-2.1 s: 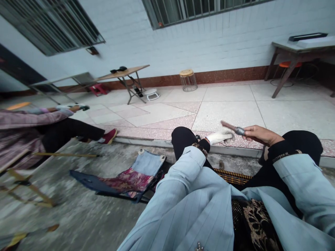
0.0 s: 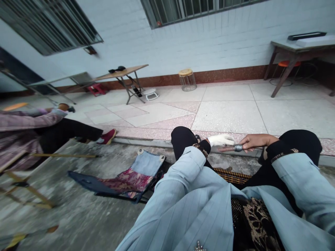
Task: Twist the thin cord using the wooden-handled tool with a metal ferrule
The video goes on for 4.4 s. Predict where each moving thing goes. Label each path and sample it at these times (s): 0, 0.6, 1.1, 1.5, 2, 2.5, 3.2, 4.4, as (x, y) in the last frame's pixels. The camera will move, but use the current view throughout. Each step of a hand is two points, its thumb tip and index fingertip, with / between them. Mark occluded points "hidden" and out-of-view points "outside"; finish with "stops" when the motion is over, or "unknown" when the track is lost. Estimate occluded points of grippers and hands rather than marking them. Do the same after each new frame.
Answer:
wooden-handled tool with metal ferrule: (238, 148) (243, 127) (238, 132) (250, 116) (242, 147) (244, 120) (238, 137) (242, 122)
thin cord with brown wooden end piece: (229, 167) (221, 167) (224, 163) (221, 161) (220, 163) (221, 166) (216, 167) (225, 160)
right hand: (243, 149)/(243, 152) (244, 130)/(246, 133) (242, 136)/(242, 140) (249, 118)/(249, 123) (244, 149)/(249, 150) (244, 122)/(246, 127) (243, 140)/(240, 143) (244, 125)/(243, 129)

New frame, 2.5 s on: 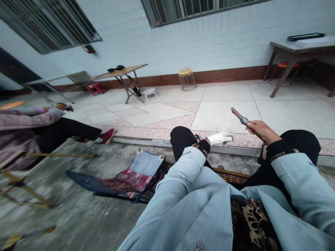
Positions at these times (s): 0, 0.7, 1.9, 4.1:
wooden-handled tool with metal ferrule: (244, 121) (238, 138) (241, 122) (237, 140)
thin cord with brown wooden end piece: (220, 167) (215, 167) (224, 160) hidden
right hand: (244, 123)/(245, 128) (243, 141)/(240, 143) (244, 126)/(243, 129) (241, 142)/(241, 142)

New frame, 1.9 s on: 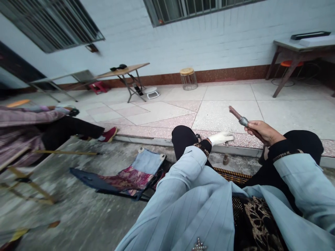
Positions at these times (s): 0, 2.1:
wooden-handled tool with metal ferrule: (243, 121) (239, 139)
right hand: (246, 125)/(245, 129) (243, 141)/(242, 142)

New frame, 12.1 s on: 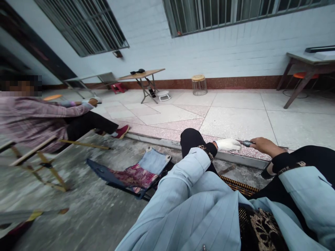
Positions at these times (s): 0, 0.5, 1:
wooden-handled tool with metal ferrule: (247, 144) (253, 127) (251, 139)
right hand: (251, 146)/(251, 146) (256, 131)/(252, 133) (254, 141)/(255, 142)

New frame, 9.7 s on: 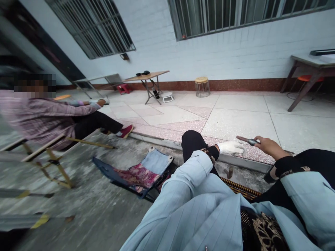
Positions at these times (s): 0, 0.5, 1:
wooden-handled tool with metal ferrule: (252, 142) (251, 134) (250, 140)
left hand: (244, 152)/(241, 151) (244, 145)/(243, 149) (244, 153)/(244, 155)
right hand: (255, 144)/(255, 141) (255, 136)/(251, 133) (253, 143)/(253, 140)

